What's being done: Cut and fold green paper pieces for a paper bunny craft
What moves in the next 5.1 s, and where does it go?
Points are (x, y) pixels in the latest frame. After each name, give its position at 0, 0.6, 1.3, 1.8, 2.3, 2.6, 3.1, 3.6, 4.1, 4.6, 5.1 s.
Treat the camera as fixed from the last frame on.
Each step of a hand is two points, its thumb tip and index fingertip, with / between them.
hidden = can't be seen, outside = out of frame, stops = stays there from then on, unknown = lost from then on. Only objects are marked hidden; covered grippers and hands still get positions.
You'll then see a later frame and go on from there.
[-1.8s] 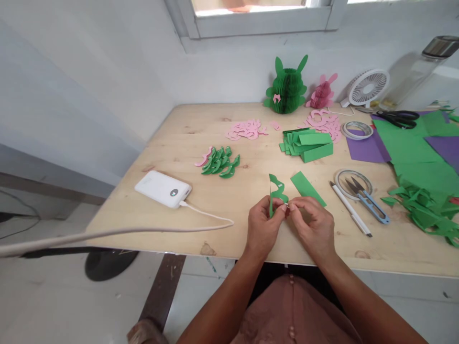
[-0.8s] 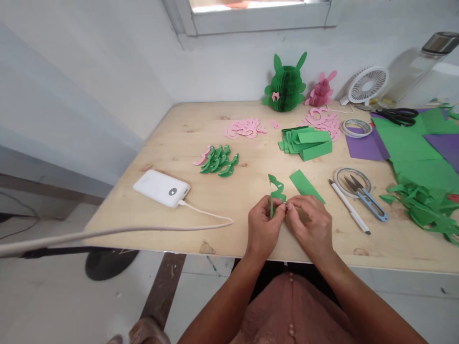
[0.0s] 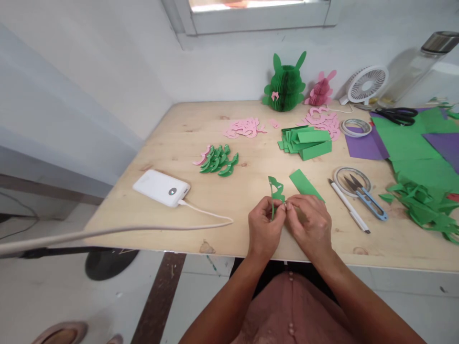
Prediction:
green curvy paper cutout: (276, 191) (274, 191) (276, 193) (284, 192) (285, 195) (284, 193) (280, 195) (279, 198) (279, 198) (276, 199) (276, 200)
left hand: (284, 207)/(284, 211) (285, 206)/(283, 211) (284, 205)/(281, 204) (274, 204)/(280, 202) (287, 211)/(280, 208) (279, 204)/(272, 197) (285, 196)/(283, 200) (284, 192)/(277, 197) (285, 189)/(278, 198) (276, 184)/(275, 189) (270, 184)/(271, 190)
right hand: (289, 207)/(286, 207) (290, 204)/(286, 205) (291, 202)/(289, 210) (290, 202)/(290, 210) (297, 200)/(291, 214) (288, 205)/(287, 210) (285, 208)/(284, 213) stops

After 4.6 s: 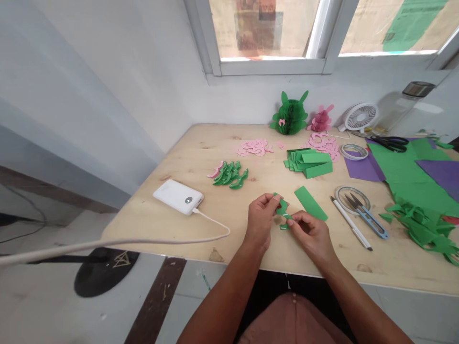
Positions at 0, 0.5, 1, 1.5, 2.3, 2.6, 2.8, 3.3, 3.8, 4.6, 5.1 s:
green curvy paper cutout: (283, 210) (283, 211) (281, 211) (277, 202) (277, 198) (265, 192) (254, 185) (253, 183) (251, 180) stops
green paper rectangle: (311, 204) (311, 204) (311, 204) (311, 204) (311, 204) (311, 204) (311, 204) (311, 204) (311, 204) (303, 195) (296, 186)
left hand: (283, 196)/(282, 201) (279, 195)/(279, 202) (272, 195)/(272, 202) (264, 214)/(263, 206) (266, 209)/(269, 208) (250, 194)/(251, 195) (242, 189)/(242, 189) (242, 188)/(242, 188) (249, 191)/(247, 188) (295, 199)/(298, 185) (289, 187)/(281, 174)
right hand: (288, 220)/(289, 228) (288, 220)/(289, 228) (287, 221)/(288, 227) (280, 207)/(280, 216) (312, 232)/(305, 229) (315, 238)/(307, 235) (314, 238)/(307, 236) (314, 238)/(306, 236) (315, 238)/(308, 236) (308, 198)/(305, 188) (299, 188)/(299, 178)

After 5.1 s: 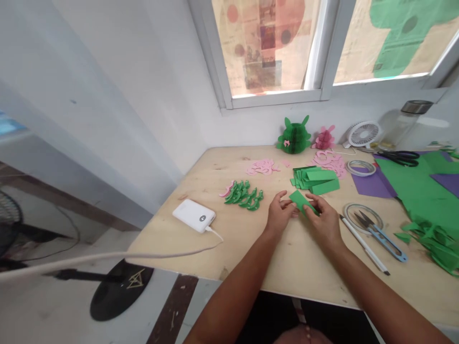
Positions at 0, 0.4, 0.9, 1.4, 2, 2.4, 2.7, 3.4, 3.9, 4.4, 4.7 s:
green curvy paper cutout: (257, 201) (257, 201) (257, 201) (259, 198) (258, 198) (261, 199) (267, 196) (296, 209) (295, 229) (301, 223) (299, 222)
green paper rectangle: (302, 204) (298, 206) (302, 211) (301, 212) (302, 213) (301, 215) (298, 216) (301, 212) (301, 214) (311, 206) (311, 207)
left hand: (295, 204)/(287, 192) (297, 202)/(291, 195) (287, 200)/(286, 192) (255, 204)/(258, 199) (254, 209)/(254, 207) (249, 205)/(252, 205) (259, 205)/(261, 203) (300, 224)/(303, 225) (290, 207)/(285, 199) (304, 237)/(301, 228) (290, 224)/(291, 226)
right hand: (304, 206)/(305, 195) (303, 207)/(306, 194) (304, 207)/(306, 196) (305, 209)/(303, 204) (307, 210)/(302, 208) (306, 210)/(301, 208) (302, 212)/(297, 210) (301, 208)/(298, 209) (301, 208)/(299, 209) (314, 202)/(311, 202) (314, 202)/(310, 202)

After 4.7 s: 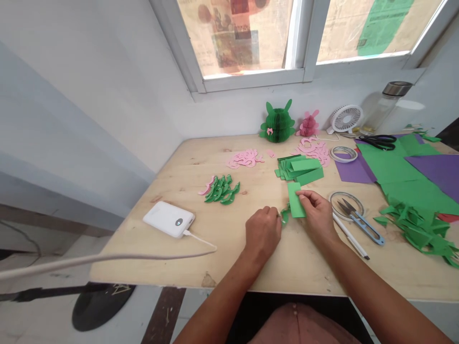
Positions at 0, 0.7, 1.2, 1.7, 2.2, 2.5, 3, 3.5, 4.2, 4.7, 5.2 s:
green curvy paper cutout: (285, 215) (283, 199) (281, 198) (282, 202) stops
green paper rectangle: (296, 200) (287, 205) (290, 208) (287, 206) (285, 204) stops
left hand: (276, 218)/(277, 220) (283, 207)/(281, 208) (287, 215)/(287, 212) (288, 194)/(282, 198) (285, 194)/(279, 200) (284, 194)/(279, 200) (281, 191)/(276, 199) stops
right hand: (299, 195)/(295, 195) (288, 199)/(282, 202) (289, 202)/(287, 203) (289, 201)/(286, 202) (285, 201)/(287, 199) (282, 202)/(284, 205) (282, 205)/(282, 202) stops

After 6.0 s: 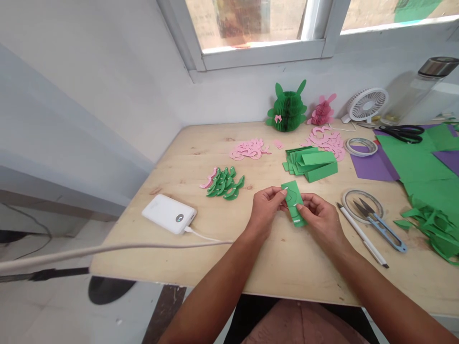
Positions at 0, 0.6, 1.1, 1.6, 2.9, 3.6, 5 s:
green curvy paper cutout: (293, 204) (293, 203) (293, 205) (295, 206) (296, 206) (298, 205) (304, 204)
green paper rectangle: (296, 203) (295, 203) (297, 204) (298, 205) (300, 205) (302, 204) (308, 203)
left hand: (291, 190)/(289, 197) (290, 190)/(288, 198) (292, 192)/(289, 199) (293, 193)/(291, 200) (290, 192)/(289, 197) (294, 195)/(294, 198) (303, 203)/(299, 205)
right hand: (295, 204)/(293, 201) (295, 204)/(293, 199) (294, 205)/(294, 208) (293, 207)/(297, 211) (296, 204)/(298, 209) (296, 203)/(298, 206) (302, 201)/(301, 201)

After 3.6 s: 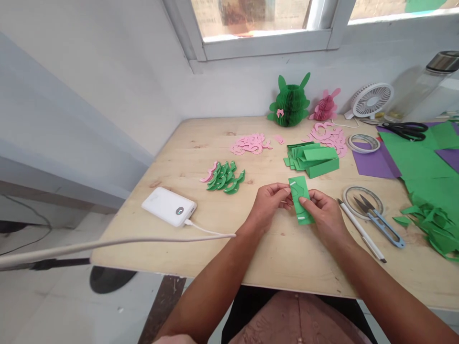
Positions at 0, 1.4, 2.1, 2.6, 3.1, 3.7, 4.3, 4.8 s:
green curvy paper cutout: (299, 200) (305, 199) (301, 199) (304, 199) (304, 199) (302, 200) (302, 199) (308, 195)
green paper rectangle: (303, 199) (309, 198) (307, 198) (308, 198) (307, 198) (307, 198) (306, 198) (312, 194)
left hand: (295, 190)/(295, 193) (304, 197)/(300, 200) (302, 197)/(296, 200) (301, 194)/(298, 200) (304, 198)/(300, 201) (304, 197)/(297, 201) (303, 197)/(296, 200) (311, 206)/(303, 213)
right hand: (297, 198)/(299, 202) (303, 196)/(302, 196) (302, 196)/(302, 198) (302, 196)/(304, 199) (303, 195)/(303, 199) (302, 197)/(303, 198) (300, 197)/(302, 199) (307, 193)/(308, 197)

